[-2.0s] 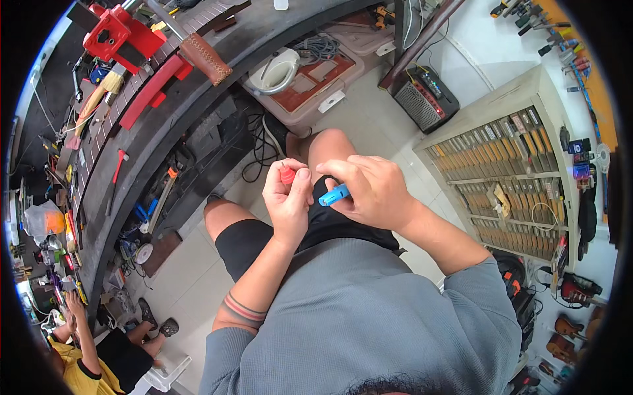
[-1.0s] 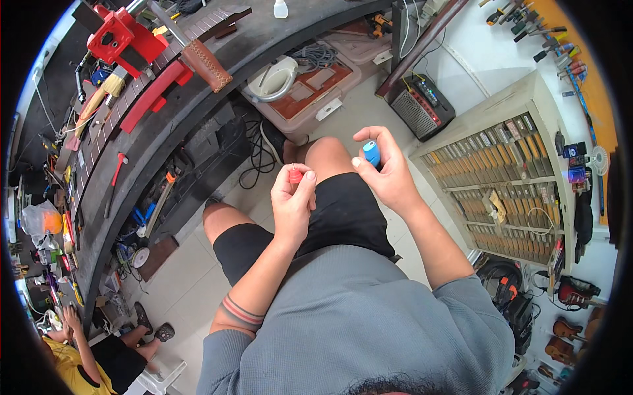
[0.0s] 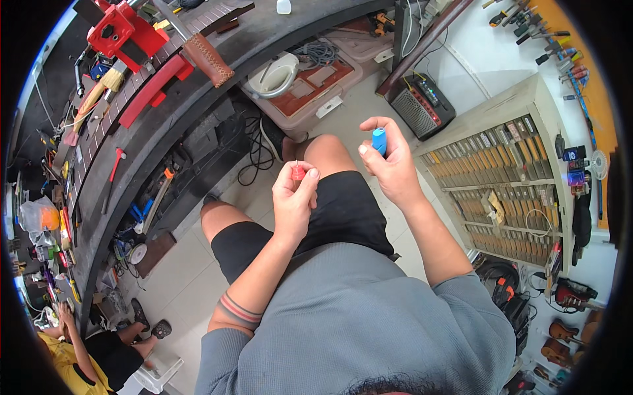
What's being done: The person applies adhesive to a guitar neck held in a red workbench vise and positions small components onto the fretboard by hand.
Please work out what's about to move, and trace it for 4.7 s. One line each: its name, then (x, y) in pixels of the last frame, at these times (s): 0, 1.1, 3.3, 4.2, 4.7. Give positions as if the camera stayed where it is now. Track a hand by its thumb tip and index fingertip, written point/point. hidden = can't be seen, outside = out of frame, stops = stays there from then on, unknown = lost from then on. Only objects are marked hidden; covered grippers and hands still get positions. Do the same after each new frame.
clear needle-tip bottle with red cap: (298, 175) (299, 175) (326, 158) (360, 144) (491, 190)
blue lighter: (379, 141) (372, 146) (539, 178) (400, 160) (492, 217)
left hand: (314, 169)/(313, 173) (316, 170)/(314, 173) (329, 155)/(331, 138) (365, 149)/(365, 120) (495, 206)/(493, 159)
right hand: (360, 147)/(362, 130) (352, 152)/(353, 131) (494, 153)/(498, 160) (401, 165)/(402, 159) (483, 212)/(486, 204)

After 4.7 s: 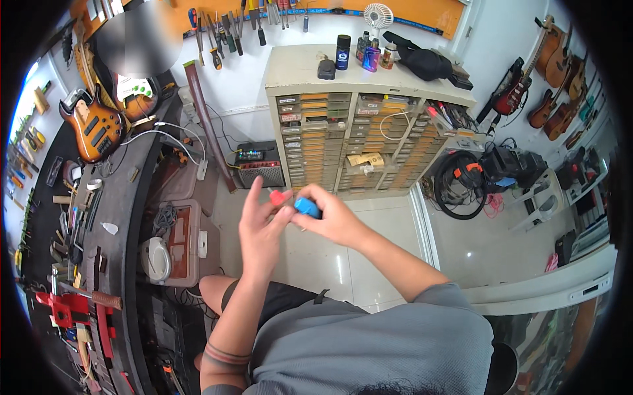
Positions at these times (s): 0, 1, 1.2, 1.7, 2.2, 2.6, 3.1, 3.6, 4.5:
clear needle-tip bottle with red cap: (277, 200) outside outside (170, 342) (233, 323) (231, 330) (147, 303) (127, 345) (134, 348)
blue lighter: (308, 207) (195, 393) outside (184, 381) (155, 353) (159, 353) (174, 338) (183, 337) (193, 337)
left hand: (287, 207)/(259, 181) outside outside (188, 382)/(185, 372) (147, 357)/(155, 348) (152, 357)/(153, 349) (160, 339)/(168, 332) (170, 343)/(177, 334) (183, 342)/(186, 338)
right hand: (289, 220)/(295, 206) (199, 394)/(195, 394) outside (161, 335)/(167, 345) (234, 330)/(236, 330) (234, 336)/(236, 335) (150, 313)/(149, 318) (115, 331)/(135, 358) (125, 337)/(145, 362)

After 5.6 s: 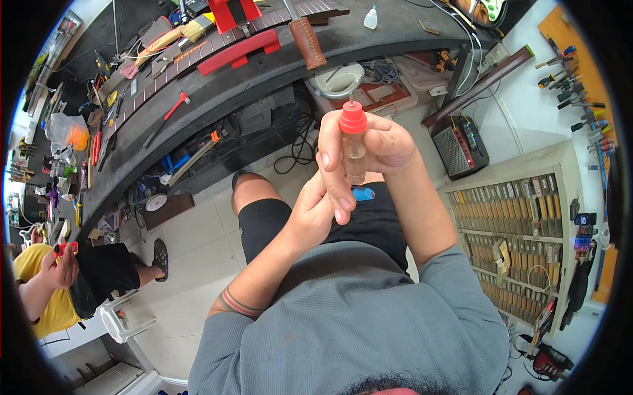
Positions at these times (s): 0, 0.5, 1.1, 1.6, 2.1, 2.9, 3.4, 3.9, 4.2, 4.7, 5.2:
clear needle-tip bottle with red cap: (353, 143) (349, 146) (348, 147) (349, 144) (350, 151) (317, 120) (289, 159) (307, 176) (307, 192) (303, 194) (299, 196)
blue lighter: (362, 195) (361, 197) (362, 196) (364, 193) (364, 200) (314, 193) (269, 199) (268, 185) (266, 186) (224, 187) (198, 180)
left hand: (343, 183)/(350, 188) (342, 183)/(347, 190) (345, 188)/(349, 189) (348, 188)/(351, 188) (347, 191)/(351, 194) (318, 202)/(319, 197) (278, 203)/(275, 196) (276, 189)/(271, 170) (277, 187)/(268, 168) (233, 185)/(227, 172) (204, 178)/(204, 171)
right hand: (382, 129)/(320, 168) (376, 134)/(319, 169) (371, 130)/(324, 163) (370, 130)/(326, 162) (372, 141)/(328, 169) (313, 125)/(296, 124) (287, 163)/(276, 161) (305, 177)/(298, 179) (305, 196)/(303, 197) (295, 205)/(297, 203) (296, 206)/(295, 205)

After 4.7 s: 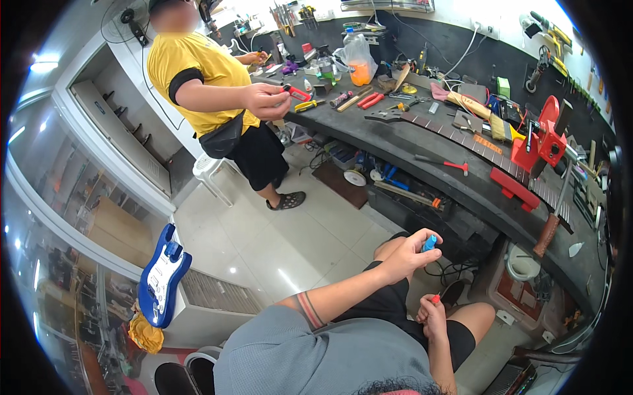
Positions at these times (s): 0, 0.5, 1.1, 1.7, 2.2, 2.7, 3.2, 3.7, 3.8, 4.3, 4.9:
clear needle-tip bottle with red cap: (435, 300) (430, 298) (435, 281) (436, 290) (434, 304) (433, 306) (433, 307) (431, 306) (429, 306) (430, 305) (441, 308)
blue lighter: (429, 244) (427, 222) (384, 128) (439, 190) (444, 188) (444, 188) (434, 107) (425, 119) stops
gold and brown lighter case: hidden hidden hidden hidden (336, 96) (336, 96) (336, 96) (336, 96) (420, 135) (419, 146) (489, 204)
left hand: (439, 252)/(441, 240) (434, 227)/(435, 223) (385, 137)/(382, 123) (448, 194)/(437, 201) (452, 191)/(442, 196) (450, 191)/(441, 197) (437, 119)/(432, 113) (407, 131)/(413, 127) (401, 152)/(412, 146) (407, 162)/(414, 152) (468, 222)/(472, 224)
right hand: (424, 300)/(425, 300) (420, 300)/(420, 299) (427, 284)/(425, 279) (430, 290)/(427, 290) (427, 304)/(426, 306) (426, 305)/(427, 309) (426, 306)/(426, 310) (424, 306)/(425, 309) (423, 306)/(424, 309) (423, 305)/(424, 308) (435, 308)/(433, 309)

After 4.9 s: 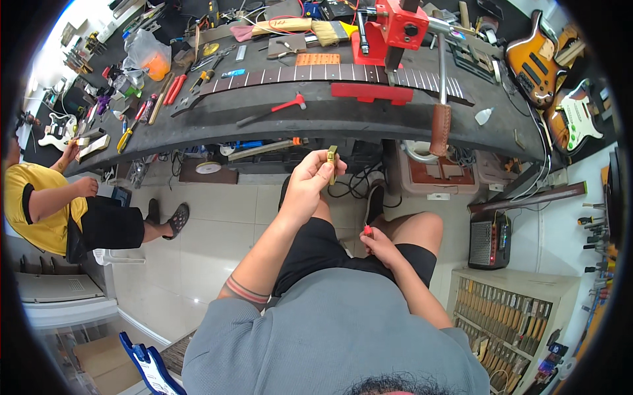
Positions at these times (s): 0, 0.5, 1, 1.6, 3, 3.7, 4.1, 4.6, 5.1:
clear needle-tip bottle with red cap: (368, 232) (369, 232) (451, 192) (469, 196) (452, 227) (456, 244) (445, 257) (430, 264) (429, 268)
gold and brown lighter case: (331, 163) (344, 172) (427, 235) (469, 268) (461, 226) (456, 229) (436, 243) (431, 249) (430, 251)
left hand: (331, 162)/(339, 157) (339, 165)/(348, 159) (399, 210)/(422, 233) (441, 241)/(450, 277) (432, 219)/(436, 194) (424, 232)/(441, 211) (412, 240)/(427, 224) (407, 252)/(426, 239) (405, 251)/(426, 240)
right hand: (361, 237)/(361, 237) (362, 236)/(362, 236) (473, 194)/(436, 191) (507, 191)/(467, 196) (439, 220)/(435, 225) (437, 232)/(446, 218) (437, 242)/(443, 232) (419, 254)/(425, 238) (413, 256)/(428, 240)

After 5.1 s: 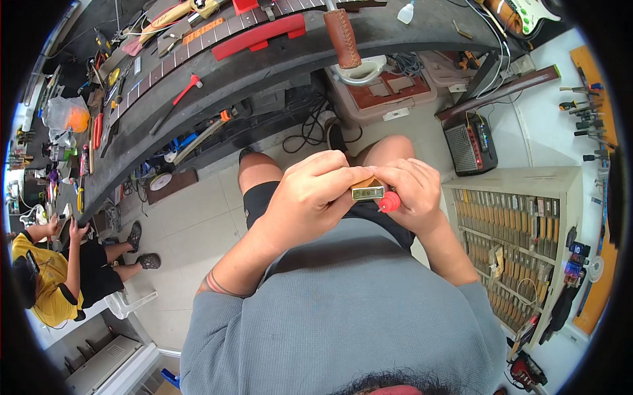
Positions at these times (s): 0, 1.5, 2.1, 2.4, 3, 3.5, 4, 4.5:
clear needle-tip bottle with red cap: (390, 201) (445, 147) (507, 99) (541, 59) (513, 93) (472, 105) (451, 121) (395, 169)
gold and brown lighter case: (362, 188) (280, 121) (233, 82) (233, 76) stops
transparent yellowish lighter insert: (369, 193) (402, 137) (460, 94) (487, 57) (455, 46) (446, 56) (413, 113) (398, 137)
left hand: (352, 189)/(369, 170) (277, 131)/(276, 122) (225, 92)/(229, 75) (225, 88)/(229, 72) (443, 77)/outside (438, 68)/(450, 9) (397, 119)/(388, 92) (393, 187)/(397, 174)
right hand: (365, 192)/(375, 169) (427, 140)/(423, 139) (480, 84)/(478, 84) (511, 42)/(505, 38) (486, 72)/(470, 60) (441, 94)/(429, 78) (437, 108)/(426, 105) (408, 130)/(406, 128)

